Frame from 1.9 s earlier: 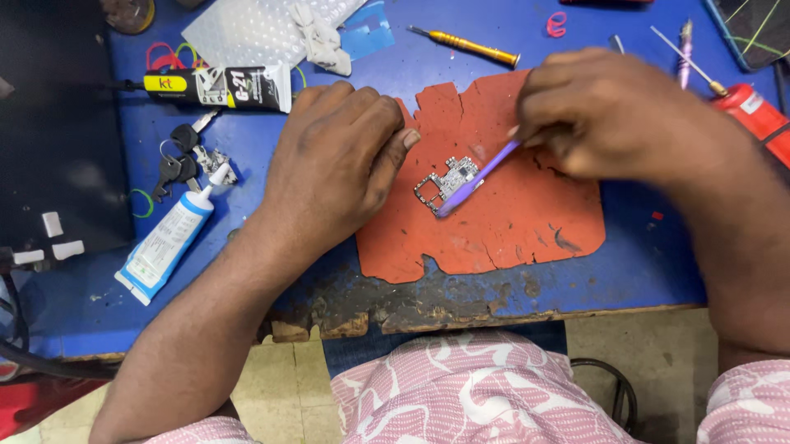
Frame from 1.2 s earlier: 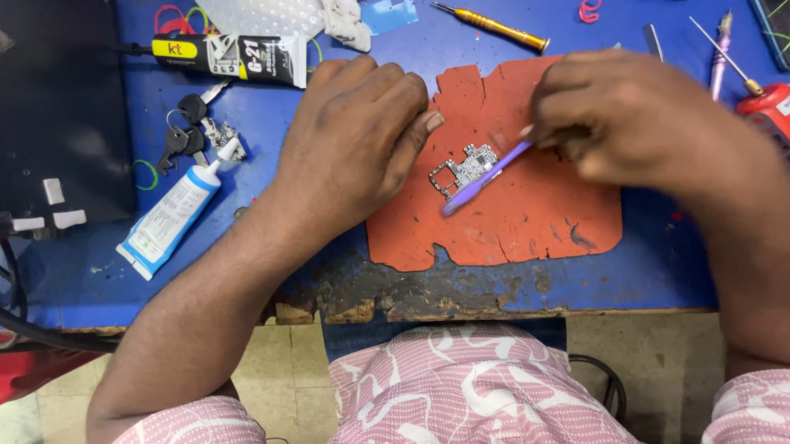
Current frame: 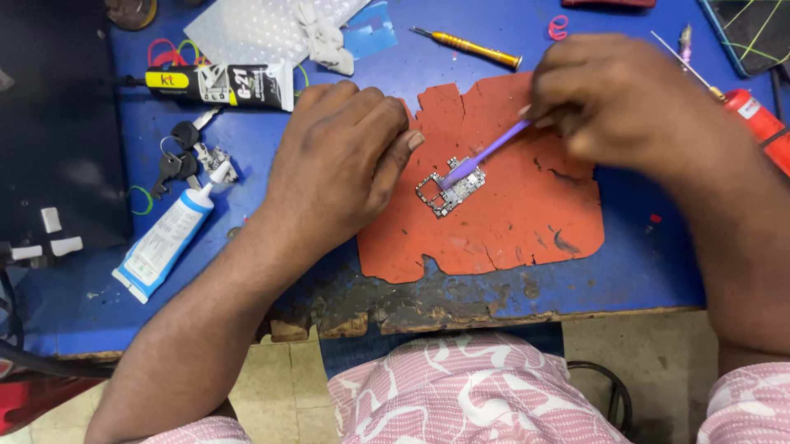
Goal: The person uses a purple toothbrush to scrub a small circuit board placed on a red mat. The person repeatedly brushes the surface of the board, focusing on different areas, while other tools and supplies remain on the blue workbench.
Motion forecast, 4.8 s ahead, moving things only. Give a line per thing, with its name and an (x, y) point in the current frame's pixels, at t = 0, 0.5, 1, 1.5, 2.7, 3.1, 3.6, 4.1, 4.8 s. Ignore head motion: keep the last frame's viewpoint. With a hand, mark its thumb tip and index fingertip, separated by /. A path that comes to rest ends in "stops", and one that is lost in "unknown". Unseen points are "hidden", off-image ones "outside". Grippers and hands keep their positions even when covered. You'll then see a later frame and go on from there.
purple toothbrush: (486, 153) (468, 168) (486, 154) (467, 166) (490, 160) (478, 181) (476, 185) (494, 167) (483, 153)
right hand: (562, 125)/(540, 113) (545, 133)/(526, 132) (560, 120)/(537, 114) (541, 137)/(524, 130) (549, 129)/(541, 119) (550, 153)/(518, 138) (544, 150)/(519, 143) (557, 138)/(538, 122) (552, 114)/(532, 113)

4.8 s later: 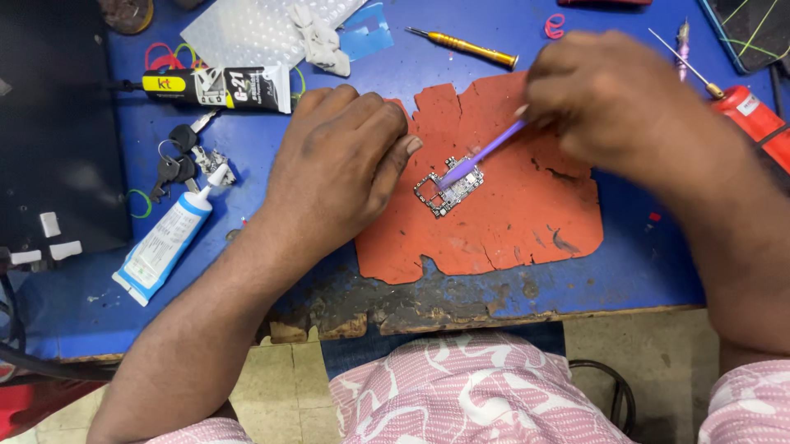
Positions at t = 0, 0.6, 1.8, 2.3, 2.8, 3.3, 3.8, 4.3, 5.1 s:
purple toothbrush: (483, 153) (490, 143) (471, 165) (484, 152) (478, 178) (511, 153) (468, 190) (486, 156) (481, 152)
right hand: (552, 113)/(532, 112) (556, 107)/(533, 101) (543, 145)/(524, 127) (545, 114)/(531, 110) (552, 152)/(527, 138) (581, 116)/(558, 109) (544, 160)/(514, 154) (555, 122)/(537, 112) (558, 117)/(528, 113)

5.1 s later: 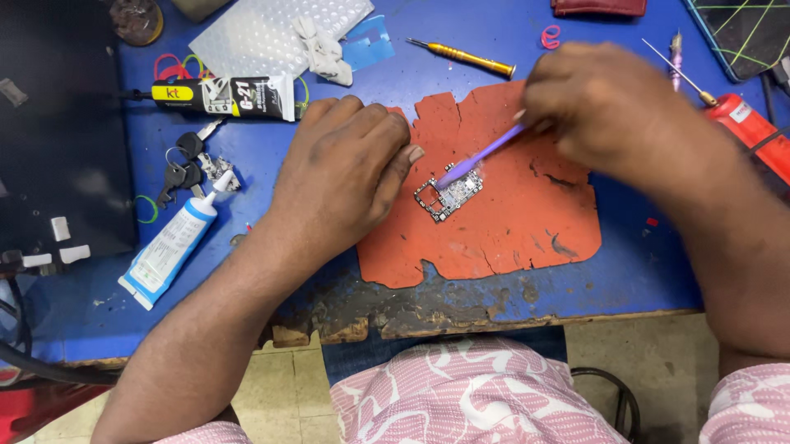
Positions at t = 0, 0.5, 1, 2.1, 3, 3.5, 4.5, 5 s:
purple toothbrush: (481, 155) (472, 167) (477, 158) (462, 174) (490, 151) (465, 176) (474, 178) (489, 173)
right hand: (556, 121)/(528, 116) (546, 150)/(522, 132) (546, 123)/(526, 118) (538, 148)/(514, 140) (554, 114)/(537, 108) (544, 145)/(521, 142) (543, 157)/(523, 135) (556, 148)/(544, 135)

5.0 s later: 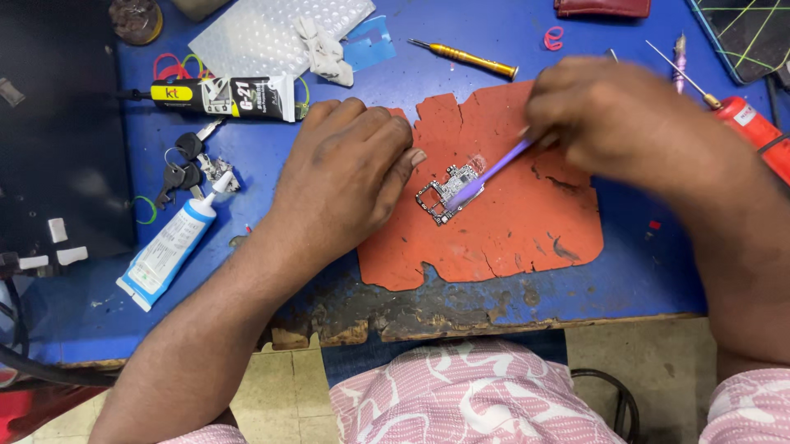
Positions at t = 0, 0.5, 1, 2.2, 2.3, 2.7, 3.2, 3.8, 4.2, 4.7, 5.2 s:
purple toothbrush: (489, 174) (488, 168) (493, 170) (474, 178) (471, 181) (484, 163) (463, 175) (490, 151) (472, 164) (466, 174) (476, 160)
right hand: (555, 148)/(543, 136) (551, 157)/(540, 133) (565, 140)/(541, 125) (554, 161)/(527, 139) (543, 160)/(523, 145) (554, 142)/(533, 124) (539, 152)/(514, 143) (547, 129)/(525, 116) (547, 133)/(517, 123) (539, 151)/(509, 139) (546, 126)/(523, 120)

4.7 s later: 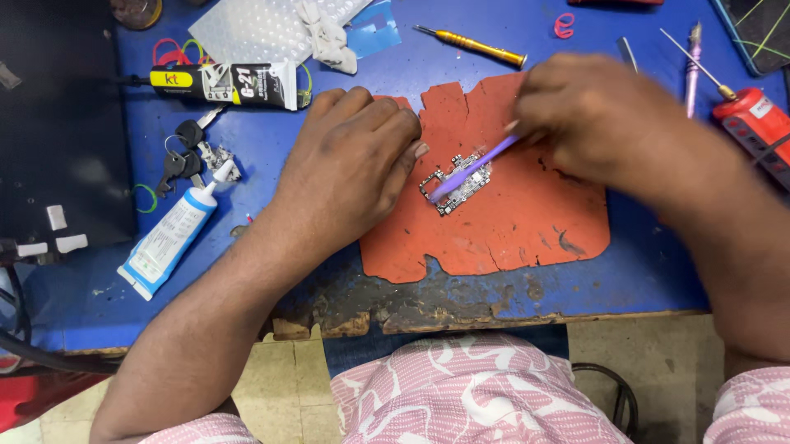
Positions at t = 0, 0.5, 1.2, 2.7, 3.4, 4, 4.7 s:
purple toothbrush: (475, 168) (485, 153) (487, 153) (472, 169) (468, 179) (492, 166) (485, 178)
right hand: (551, 145)/(521, 132) (558, 119)/(535, 113) (563, 120)/(538, 113) (554, 145)/(528, 139) (542, 148)/(522, 145) (559, 151)/(536, 128) (554, 150)/(529, 140)

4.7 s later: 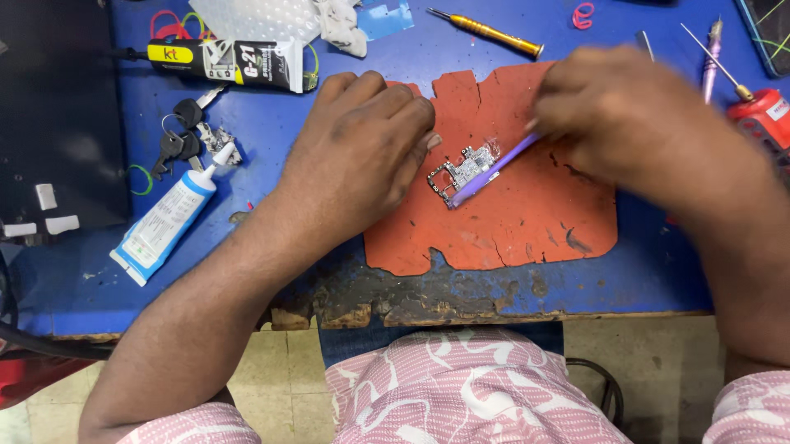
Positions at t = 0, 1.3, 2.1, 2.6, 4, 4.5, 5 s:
purple toothbrush: (494, 169) (495, 150) (487, 156) (504, 141) (475, 164) (510, 142) (477, 176)
right hand: (566, 143)/(541, 131) (570, 125)/(548, 112) (568, 143)/(543, 120) (576, 114)/(551, 103) (558, 142)/(532, 133) (575, 109)/(559, 99) (557, 146)/(533, 141)

